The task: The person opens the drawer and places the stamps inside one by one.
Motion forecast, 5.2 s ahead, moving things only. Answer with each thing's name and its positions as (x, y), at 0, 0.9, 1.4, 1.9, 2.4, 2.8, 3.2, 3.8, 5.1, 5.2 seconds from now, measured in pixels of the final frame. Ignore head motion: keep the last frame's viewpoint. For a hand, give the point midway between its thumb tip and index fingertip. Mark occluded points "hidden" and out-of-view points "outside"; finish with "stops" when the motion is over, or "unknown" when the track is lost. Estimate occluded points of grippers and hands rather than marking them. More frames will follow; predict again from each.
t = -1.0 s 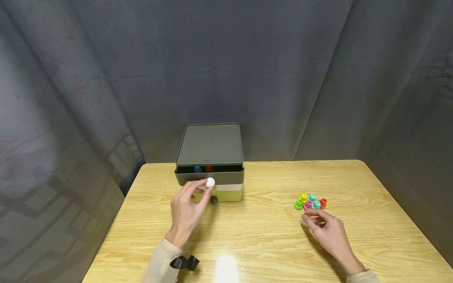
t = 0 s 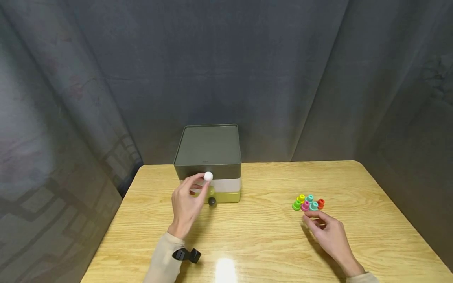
white drawer with yellow-green knob: (213, 186) (212, 185) (210, 188) (210, 191) (209, 197) stops
left hand: (209, 181) (214, 193) (213, 196) (213, 203) (211, 216) (198, 208) (183, 197) stops
right hand: (308, 218) (310, 218) (310, 219) (309, 218) (307, 217) (306, 217) (309, 212) (324, 206) (327, 204) (328, 203)

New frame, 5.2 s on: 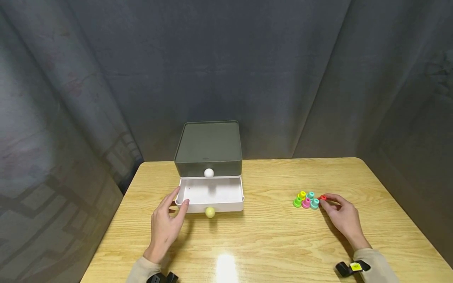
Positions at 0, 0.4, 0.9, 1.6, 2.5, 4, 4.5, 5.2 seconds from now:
red stamp: (323, 199) (324, 196) (319, 190) (296, 186) (263, 186) (210, 192) (200, 194) (197, 197)
right hand: (328, 201) (331, 198) (326, 191) (300, 186) (267, 186) (212, 193) (200, 195) (198, 198)

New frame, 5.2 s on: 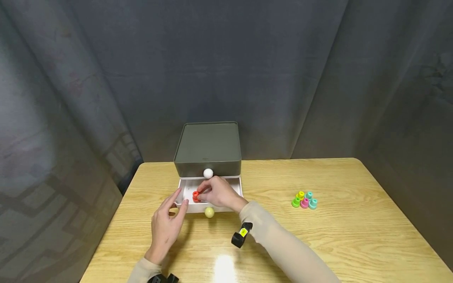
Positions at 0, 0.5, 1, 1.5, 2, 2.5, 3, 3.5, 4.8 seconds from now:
right hand: (197, 198) (202, 195) (211, 189) (229, 184) (251, 182) (270, 187) (292, 195) (298, 200) (303, 203)

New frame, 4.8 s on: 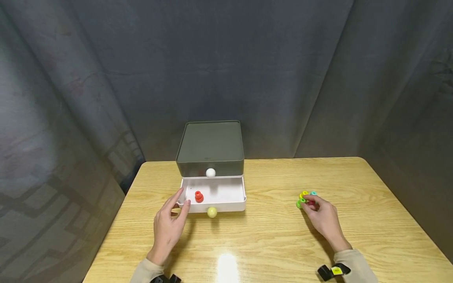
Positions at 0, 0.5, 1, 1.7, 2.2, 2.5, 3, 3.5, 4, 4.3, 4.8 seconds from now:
green stamp: (301, 203) (302, 202) (296, 201) (287, 196) (282, 193) (279, 192) (274, 189) (268, 187) (261, 185) (254, 184) (236, 187)
right hand: (306, 203) (309, 201) (304, 199) (294, 194) (288, 191) (284, 190) (278, 187) (273, 185) (266, 184) (258, 184) (240, 187)

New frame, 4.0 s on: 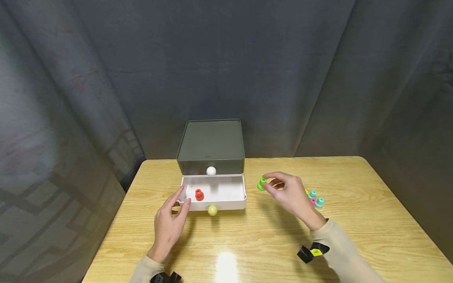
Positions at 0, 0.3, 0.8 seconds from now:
green stamp: (262, 184) (255, 183) (237, 185)
right hand: (266, 183) (258, 183) (240, 185)

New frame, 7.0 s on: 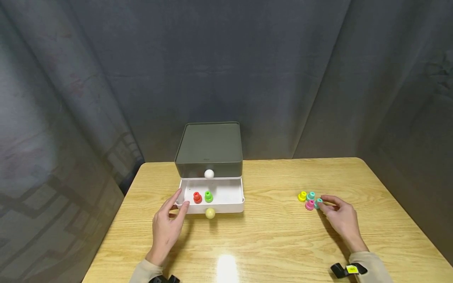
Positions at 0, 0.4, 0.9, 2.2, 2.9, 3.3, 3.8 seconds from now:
turquoise stamp: (319, 204) (318, 203) (320, 202) (313, 194) (300, 195) (292, 194) (283, 194)
right hand: (325, 202) (324, 203) (327, 201) (318, 193) (306, 193) (297, 192) (287, 192)

